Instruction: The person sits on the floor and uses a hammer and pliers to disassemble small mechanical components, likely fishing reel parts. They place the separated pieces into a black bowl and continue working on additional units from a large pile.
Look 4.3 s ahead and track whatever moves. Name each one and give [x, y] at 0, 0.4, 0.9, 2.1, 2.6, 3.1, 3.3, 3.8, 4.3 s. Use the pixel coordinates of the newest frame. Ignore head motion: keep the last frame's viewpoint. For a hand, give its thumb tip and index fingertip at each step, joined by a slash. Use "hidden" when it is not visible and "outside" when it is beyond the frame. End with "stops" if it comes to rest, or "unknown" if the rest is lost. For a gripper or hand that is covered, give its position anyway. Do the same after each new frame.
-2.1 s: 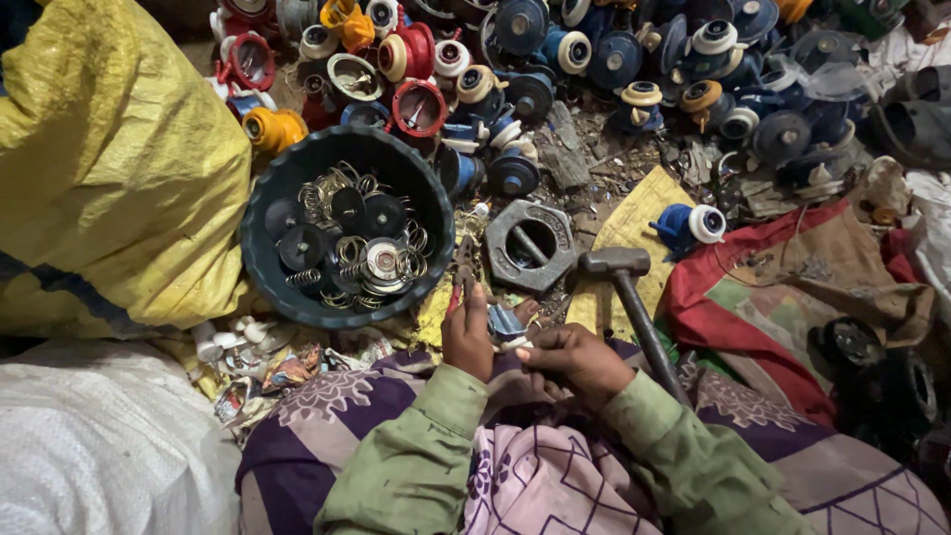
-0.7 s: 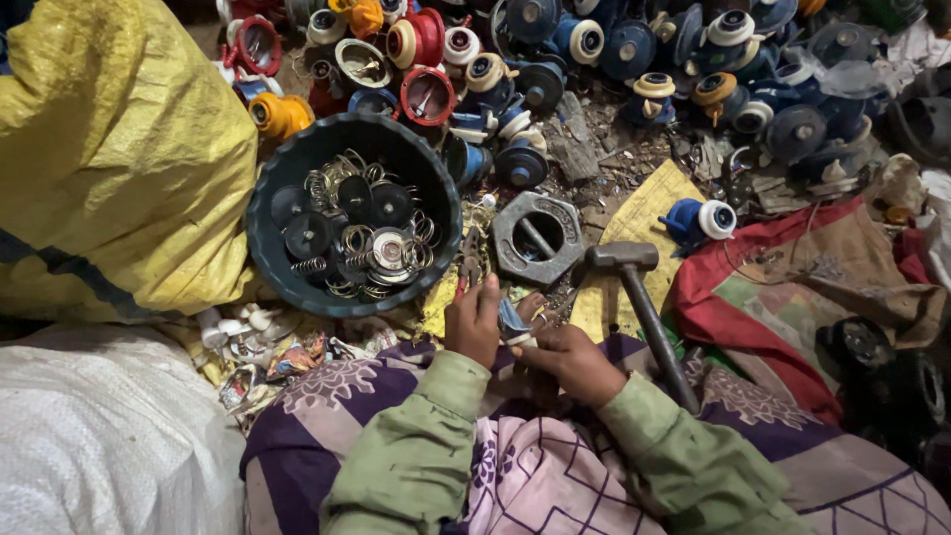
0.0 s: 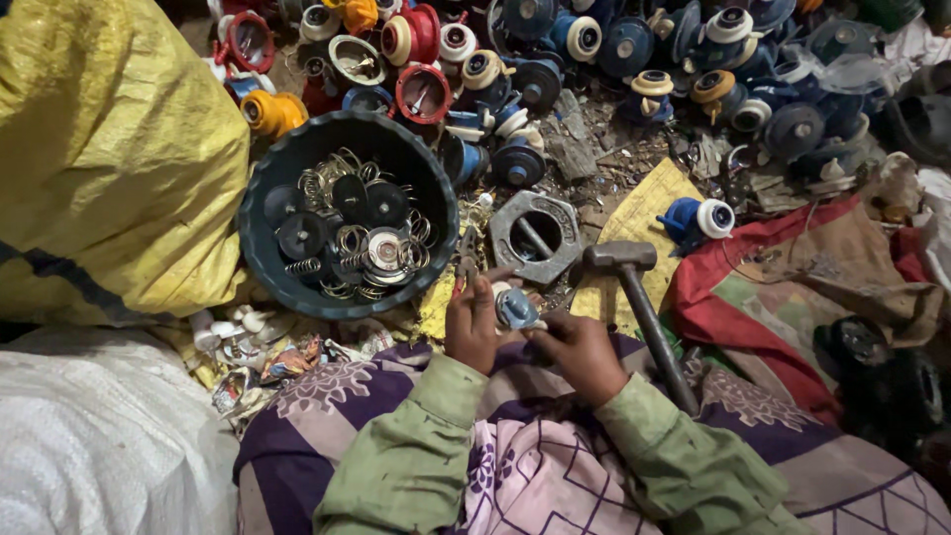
small blue-grey valve piece with cream collar: [516, 308] [494, 309] [503, 314] [493, 310] [492, 318] [500, 332] [500, 327] [506, 325] [504, 299]
left hand: [481, 278]/[513, 277] [434, 270]/[499, 277] [446, 282]/[508, 286] [439, 276]/[496, 281] [446, 254]/[512, 299] [471, 258]/[521, 316] [473, 257]/[516, 309] [474, 267]/[493, 278] [462, 262]/[494, 268]
right hand: [530, 334]/[526, 331] [525, 339]/[519, 332] [543, 329]/[537, 350] [533, 313]/[520, 323] [517, 357]/[504, 390] [513, 364]/[497, 398] [513, 359]/[501, 379] [513, 356]/[524, 353] [528, 320]/[533, 325]

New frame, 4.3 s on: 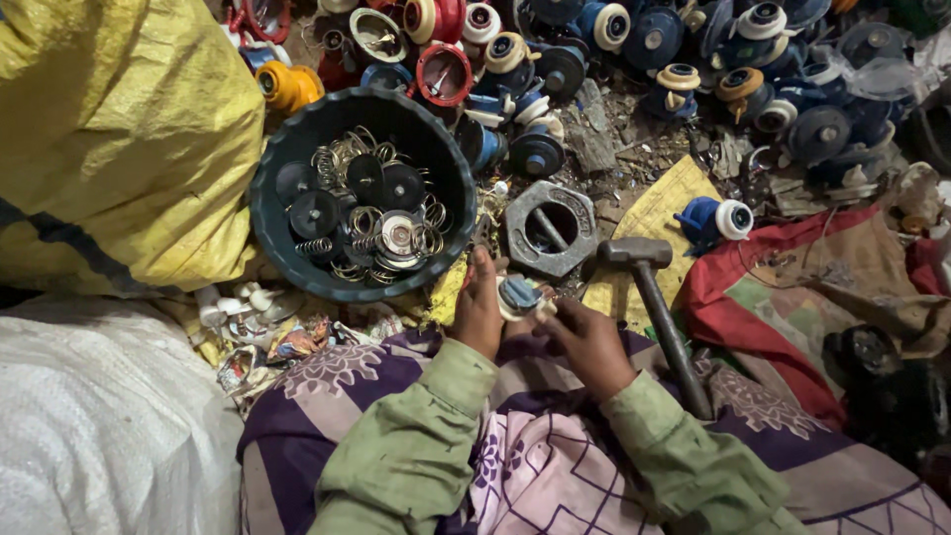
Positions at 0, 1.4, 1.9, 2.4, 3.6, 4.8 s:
red-handled pliers: [471, 267] [471, 267] hidden hidden [454, 270] [515, 316]
small blue-grey valve piece with cream collar: [517, 296] [545, 303] [505, 321] [548, 284] [600, 188] [621, 330]
left hand: [478, 255]/[508, 263] [510, 278]/[531, 240] [424, 253]/[502, 269] [447, 244]/[493, 249] [488, 298]/[463, 297] [502, 313]/[485, 303]
right hand: [541, 318]/[545, 323] [569, 300]/[547, 315] [543, 326]/[520, 354] [558, 332]/[542, 333] [607, 213]/[610, 168] [659, 306]/[632, 303]

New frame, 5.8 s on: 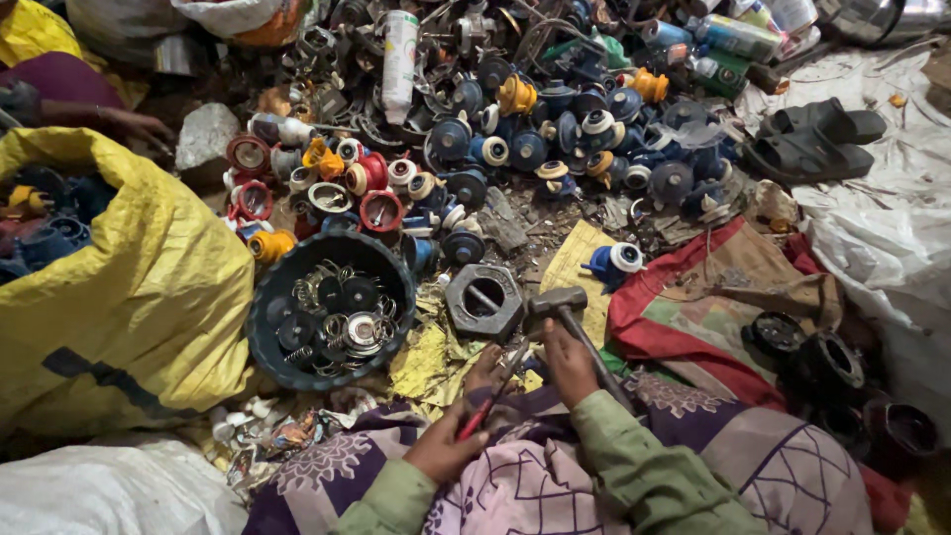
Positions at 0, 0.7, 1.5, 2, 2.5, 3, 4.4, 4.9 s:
steel hammer: [574, 327] [574, 327] [569, 322] [523, 299] [525, 304] [507, 316] [534, 290] [567, 331]
red-handled pliers: [481, 412] [430, 330] [445, 361] [441, 367] [441, 362] [442, 366] [454, 385] [415, 372]
small blue-grey valve piece with cream collar: [532, 354] [458, 264] [472, 317] [469, 320] [469, 314] [471, 315] [434, 370] [434, 370]
left hand: [490, 437]/[482, 413] [440, 366]/[407, 347] [463, 400]/[447, 386] [470, 401]/[460, 395] [477, 393]/[480, 376] [458, 404]/[446, 398] [455, 414]/[439, 405] [430, 389]/[433, 390]
right hand: [548, 328]/[533, 339] [587, 311]/[595, 301] [581, 347]/[585, 342] [523, 342]/[532, 340] [529, 344]/[542, 341] [507, 343]/[529, 350] [533, 322]/[547, 337] [548, 354]/[569, 339]

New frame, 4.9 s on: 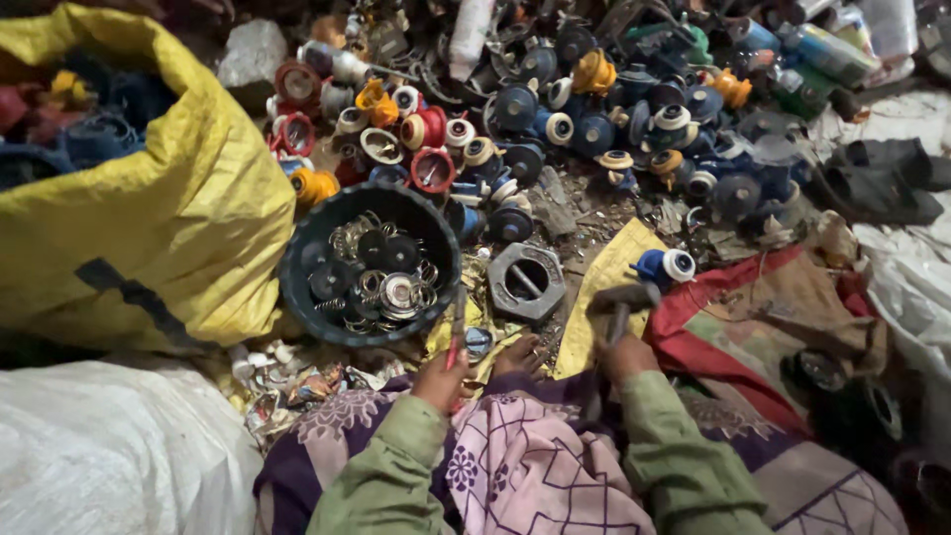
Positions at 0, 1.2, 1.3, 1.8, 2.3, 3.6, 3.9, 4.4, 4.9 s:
steel hammer: [618, 325] [604, 308] [604, 308] [604, 308] [604, 308] [597, 339] [612, 331] [611, 333] [624, 325]
red-handled pliers: [455, 342] [476, 329] [467, 323] [483, 327] [488, 332] [489, 331] [483, 335] stops
small blue-grey valve piece with cream collar: [477, 342] [503, 250] [506, 256] [515, 268] [523, 263] [522, 282] [506, 278] [506, 282] [504, 288]
left hand: [468, 360]/[469, 363] [484, 330]/[493, 336] [483, 329]/[488, 335] [494, 337]/[493, 351] [500, 337]/[499, 346] [503, 338]/[501, 346] [493, 337]/[494, 346] [496, 339]/[497, 351] [491, 349]/[496, 362]
right hand: [592, 346]/[616, 335] [554, 271]/[554, 264] [541, 277]/[546, 266] [508, 284]/[519, 250] [535, 280]/[534, 257] [613, 313]/[632, 308] [581, 344]/[613, 344] [588, 331]/[611, 343] [609, 319]/[607, 311]

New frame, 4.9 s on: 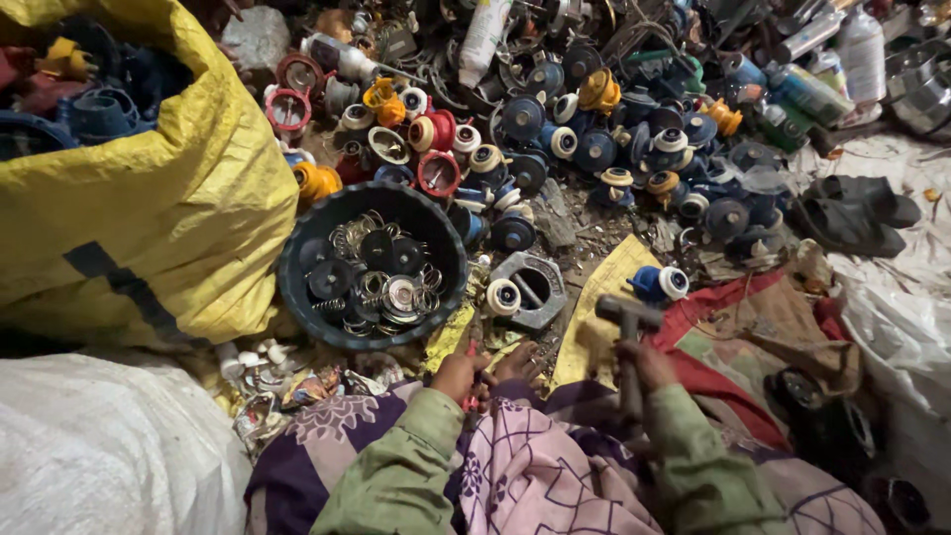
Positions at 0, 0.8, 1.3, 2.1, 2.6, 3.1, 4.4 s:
steel hammer: [629, 339] [587, 296] [618, 334] [607, 331] stops
small blue-grey valve piece with cream collar: [504, 296] [520, 303] [523, 288] [523, 288] [534, 299] [518, 292] [518, 292]
left hand: [487, 356]/[490, 369] [502, 372]/[499, 379] [483, 370]/[467, 371] [486, 348]/[486, 346] [491, 344]/[490, 343] [482, 345]/[482, 342] [477, 345]/[475, 349]
right hand: [608, 332]/[605, 324] [577, 335]/[594, 300] [598, 327]/[595, 334] [543, 298]/[561, 266] [536, 305]/[554, 279] [645, 291]/[663, 283] [515, 329]/[511, 325]

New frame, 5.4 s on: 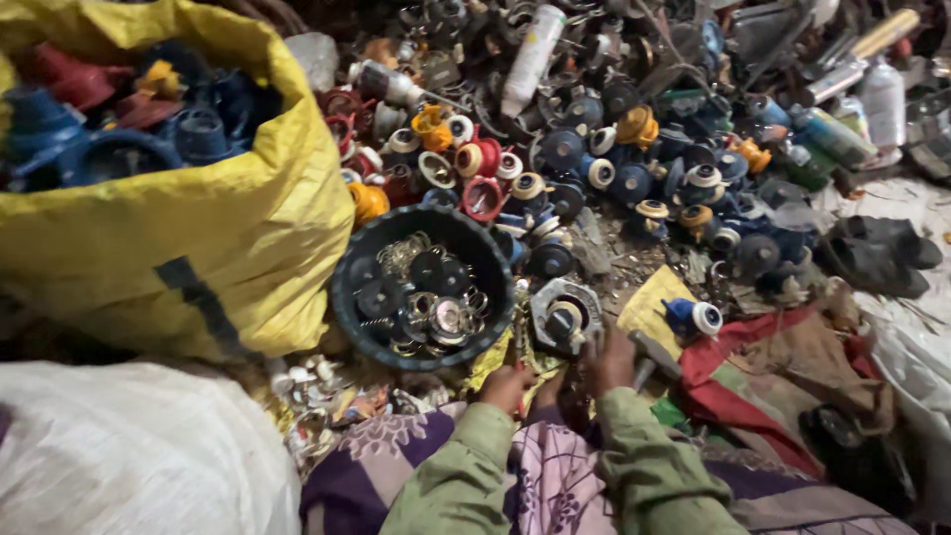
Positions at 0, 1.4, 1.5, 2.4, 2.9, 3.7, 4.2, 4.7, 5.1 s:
red-handled pliers: [520, 357] [566, 423] [585, 423] [577, 437] [567, 443] hidden hidden hidden hidden
small blue-grey valve piece with cream collar: [562, 321] [604, 372] [609, 370] [606, 380] [595, 384] [567, 410] [569, 438] [568, 436] [576, 423]
left hand: [541, 378]/[540, 373] [576, 460]/[581, 417] [589, 470]/[594, 427] [581, 493]/[578, 468] [569, 478]/[569, 456] [642, 435]/[624, 438] [634, 442]/[620, 446] [616, 434]/[618, 452] [597, 438]/[609, 456]
right hand: [585, 336]/[604, 313] [674, 361]/[655, 366] [681, 359]/[660, 365] [678, 360]/[652, 372] [663, 360]/[643, 374] [648, 398]/[622, 388] [625, 405]/[615, 427] [643, 399]/[633, 416] [662, 406]/[642, 411]

